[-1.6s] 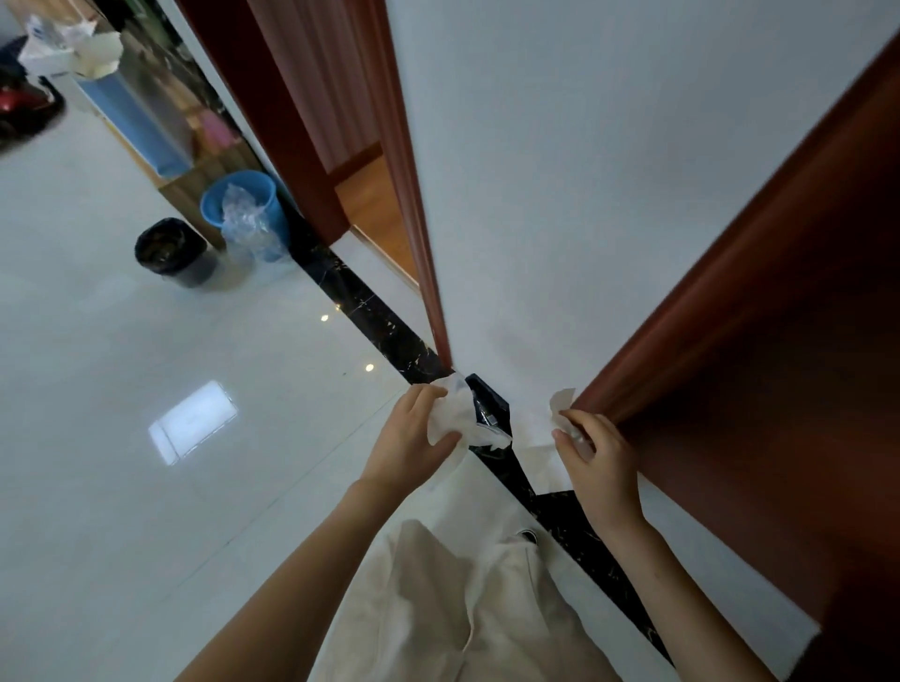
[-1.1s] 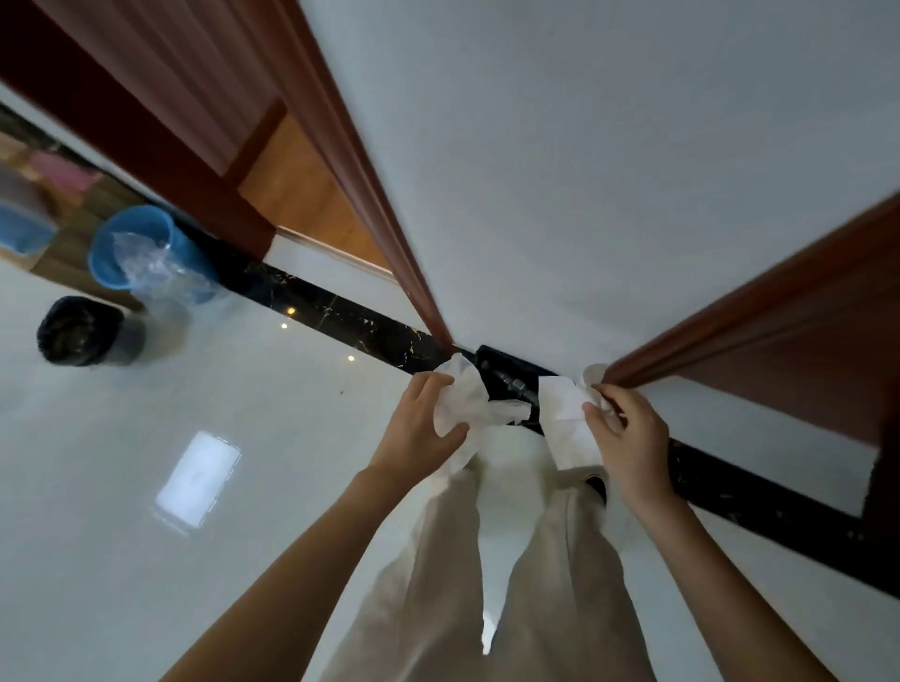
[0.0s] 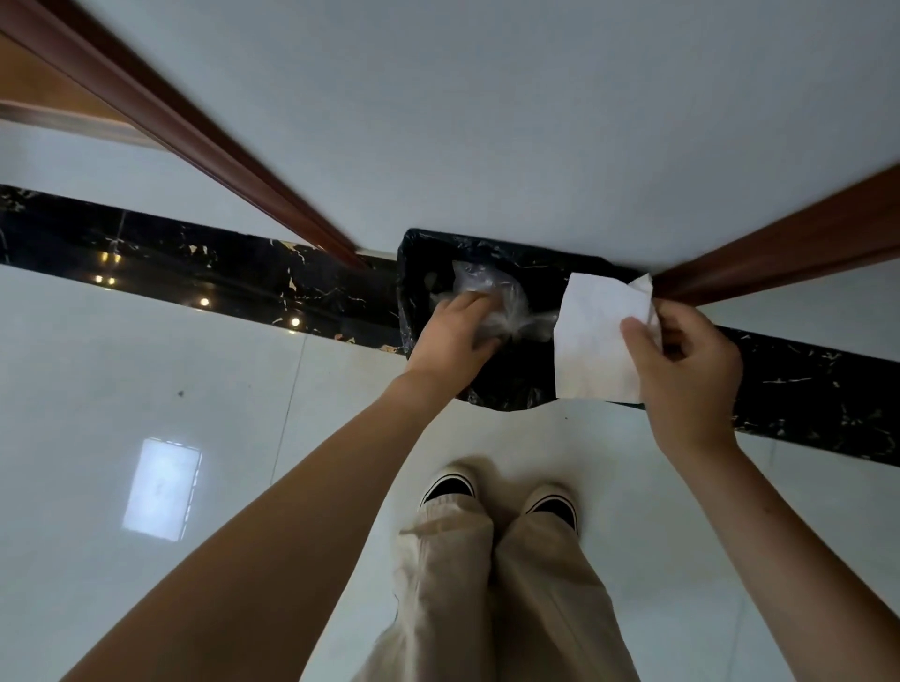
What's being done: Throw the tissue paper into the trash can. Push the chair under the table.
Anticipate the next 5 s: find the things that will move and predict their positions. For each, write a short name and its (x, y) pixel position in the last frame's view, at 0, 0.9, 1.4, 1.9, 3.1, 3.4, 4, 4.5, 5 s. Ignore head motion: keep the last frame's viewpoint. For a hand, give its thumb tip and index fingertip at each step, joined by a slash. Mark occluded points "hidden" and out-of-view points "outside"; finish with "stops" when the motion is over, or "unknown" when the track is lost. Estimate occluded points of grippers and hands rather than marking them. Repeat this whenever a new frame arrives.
crumpled white tissue: (482, 309) (429, 309) (429, 309) hidden hidden hidden hidden hidden hidden
folded white tissue: (602, 337) (521, 316) (531, 339) (531, 339) hidden hidden hidden hidden hidden
left hand: (494, 342)/(495, 300) (424, 352)/(416, 302) (387, 328)/(369, 225) unknown
right hand: (631, 321)/(632, 307) (506, 333)/(504, 314) (600, 326)/(632, 254) unknown

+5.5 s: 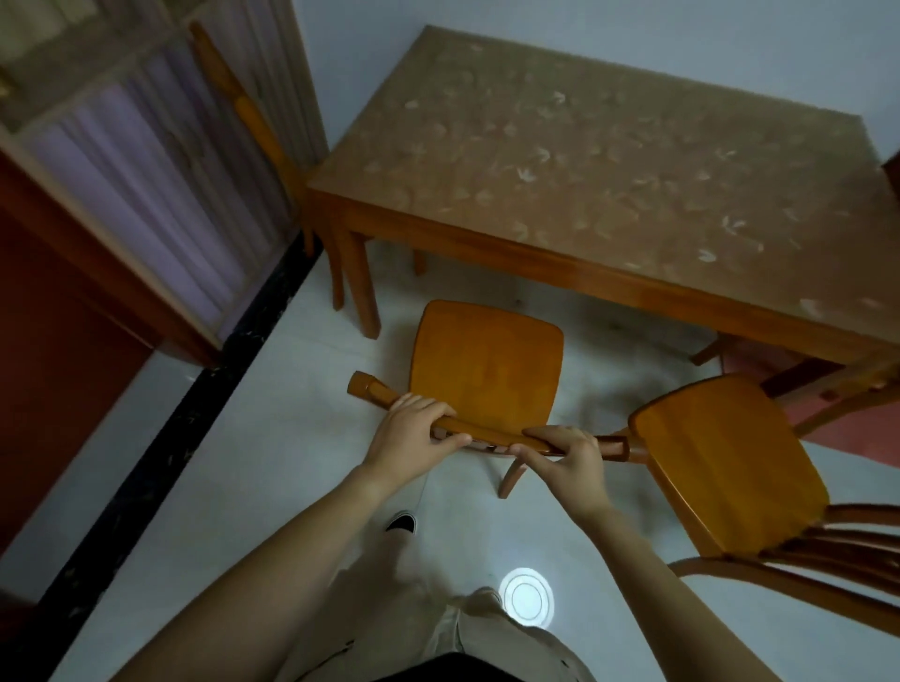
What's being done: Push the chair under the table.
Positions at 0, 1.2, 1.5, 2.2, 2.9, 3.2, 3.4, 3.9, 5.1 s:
wooden dining chair: (481, 401) (481, 335) (475, 317) (469, 280) (469, 277) (468, 281) (465, 280) (465, 277) (710, 358)
left hand: (472, 435)/(458, 417) (471, 315)/(456, 310) (460, 275)/(447, 271) (453, 207)/(442, 206) (454, 205)/(441, 205) (455, 216)/(440, 214) (449, 218)/(437, 216) (448, 218)/(436, 218) (745, 549)/(749, 520)
right hand: (514, 444)/(520, 433) (503, 321)/(510, 323) (490, 278)/(497, 286) (478, 212)/(486, 218) (480, 218)/(489, 219) (481, 226)/(488, 220) (475, 229)/(481, 226) (471, 221)/(482, 230) (798, 626)/(819, 611)

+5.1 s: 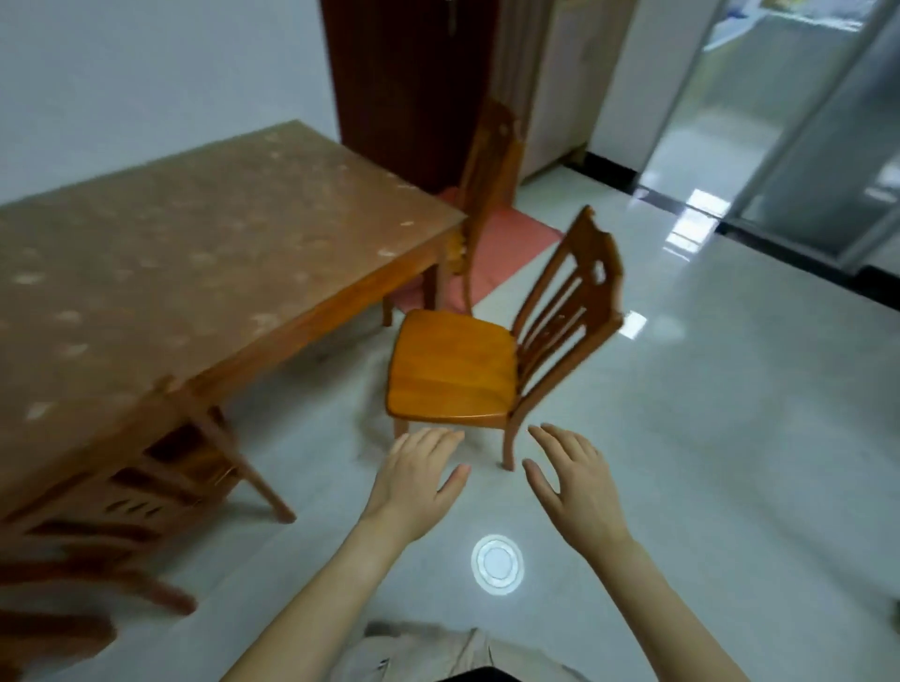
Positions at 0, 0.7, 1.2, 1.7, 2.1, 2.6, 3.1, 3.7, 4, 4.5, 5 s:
wooden dining chair: (499, 359) (499, 359) (499, 359) (499, 359) (480, 365) (482, 362) (476, 357) (444, 348) (422, 345) (393, 341) (371, 336)
left hand: (472, 459)/(463, 432) (642, 332)/(628, 323) (631, 224)/(620, 216) (624, 231)/(594, 236) (640, 269)/(617, 278) (625, 266)/(617, 284) (600, 269)/(585, 292) (543, 272)/(526, 295) (496, 277)/(482, 297) (425, 279)/(409, 294) (367, 276)/(351, 292)
right hand: (528, 459)/(529, 433) (683, 350)/(679, 341) (663, 227)/(655, 221) (632, 227)/(614, 223) (635, 253)/(614, 260) (619, 251)/(602, 256) (603, 248)/(587, 255) (550, 257)/(537, 260) (509, 262)/(499, 263) (445, 263)/(438, 265) (396, 259)/(393, 265)

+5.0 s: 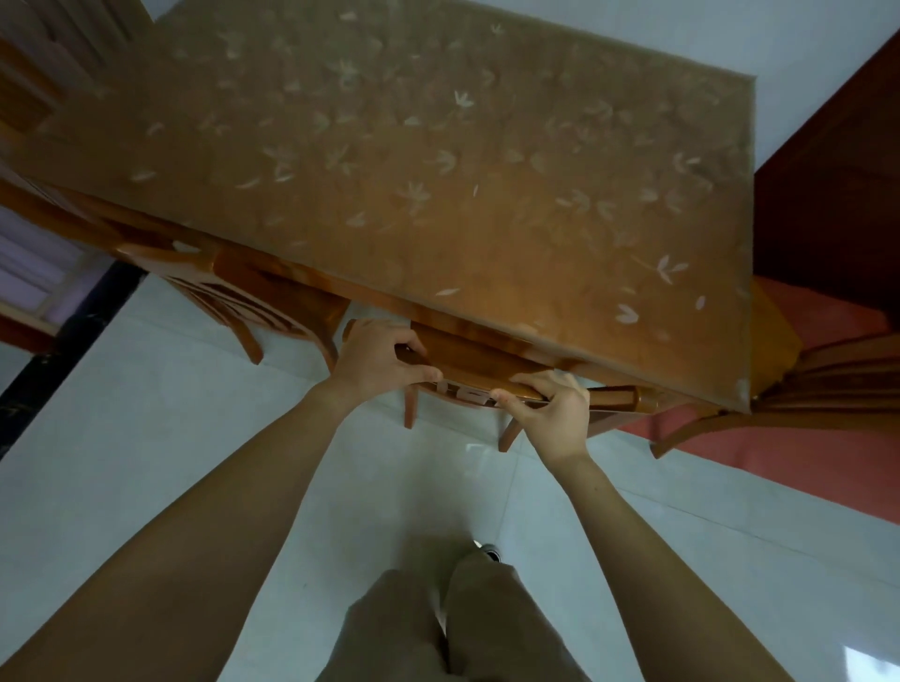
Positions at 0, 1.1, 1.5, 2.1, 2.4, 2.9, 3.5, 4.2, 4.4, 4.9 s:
wooden dining chair: (478, 380) (449, 353) (471, 362) stops
wooden dining chair: (802, 373) (802, 373) (802, 373) (802, 373) (802, 373) (802, 373) (802, 373) (802, 373) (844, 350) (835, 346)
left hand: (444, 367)/(424, 356) (391, 319)/(386, 308) (402, 349)/(428, 309) outside outside outside outside outside outside outside
right hand: (497, 390)/(507, 382) (447, 346)/(465, 336) (476, 385)/(511, 358) outside outside outside outside outside outside outside

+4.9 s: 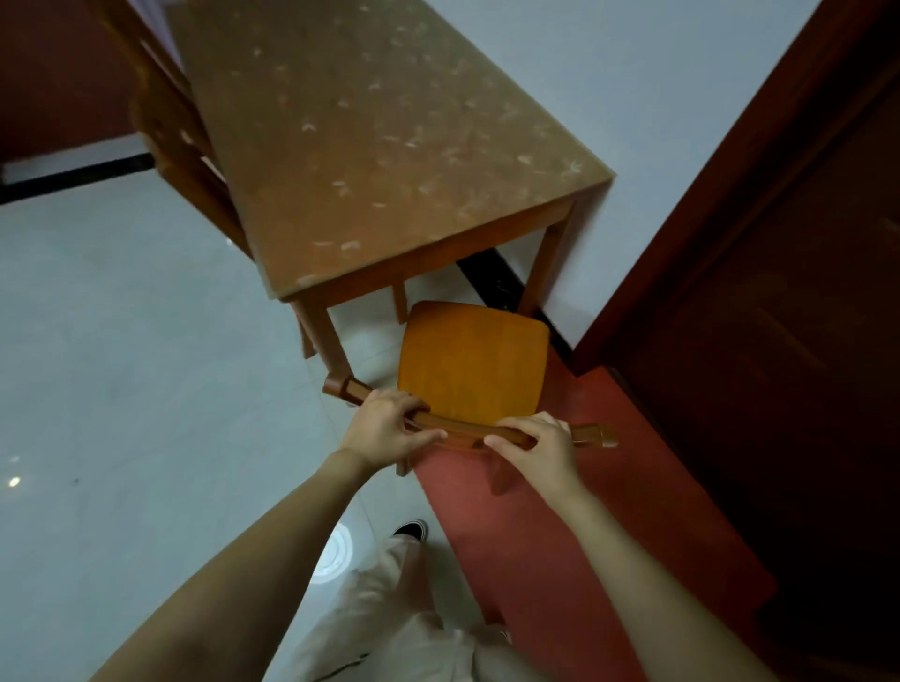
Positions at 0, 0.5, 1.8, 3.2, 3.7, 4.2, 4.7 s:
wooden dining chair: (471, 394) (478, 394) (480, 331) (508, 315) (509, 313) (515, 306) (519, 304)
left hand: (449, 430)/(430, 418) (452, 420)/(433, 413) (480, 303)/(450, 305) (582, 291)/(547, 302) (564, 296)/(533, 303) (580, 275)/(551, 282) (583, 275)/(551, 280)
right hand: (489, 435)/(496, 421) (488, 429)/(494, 420) (510, 309)/(525, 313) (597, 288)/(597, 278) (590, 290)/(587, 283) (606, 268)/(597, 265) (602, 271)/(600, 266)

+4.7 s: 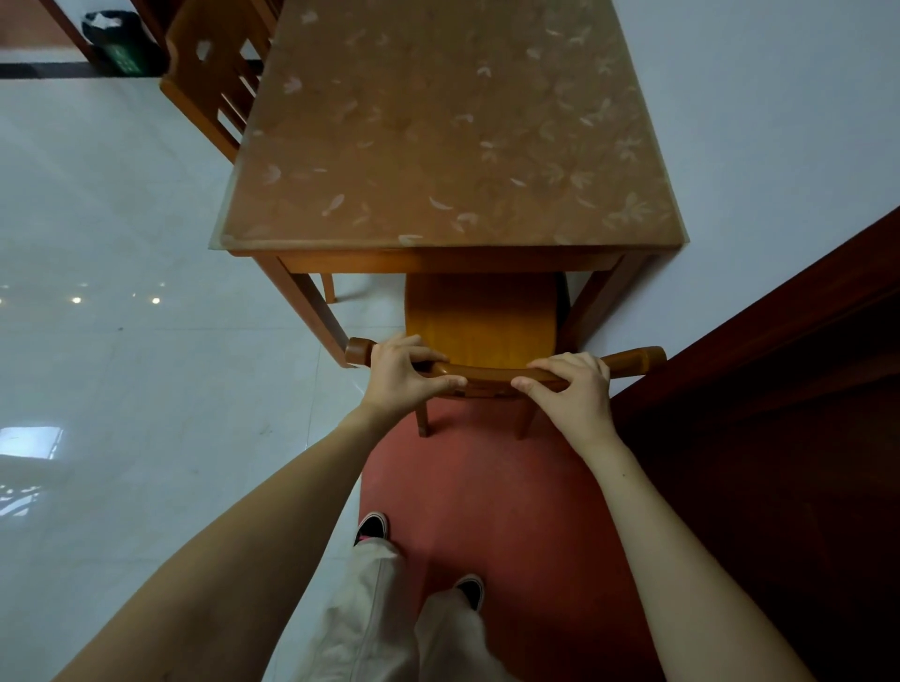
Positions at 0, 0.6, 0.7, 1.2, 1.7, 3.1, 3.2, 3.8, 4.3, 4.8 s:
wooden dining chair: (485, 352) (513, 324) (516, 320) (523, 323) (517, 329) (529, 317) (529, 317) (529, 317) (529, 317) hidden
left hand: (469, 373)/(450, 358) (520, 337)/(497, 331) (516, 336)/(494, 327) (516, 335)/(492, 329) (512, 341)/(490, 332) (344, 512)/(352, 461) (308, 539)/(319, 486) outside outside outside
right hand: (517, 375)/(527, 365) (564, 332)/(568, 326) (562, 331)/(567, 324) (558, 336)/(565, 327) (556, 345)/(563, 339) (403, 501)/(412, 451) (363, 525)/(374, 474) outside outside outside

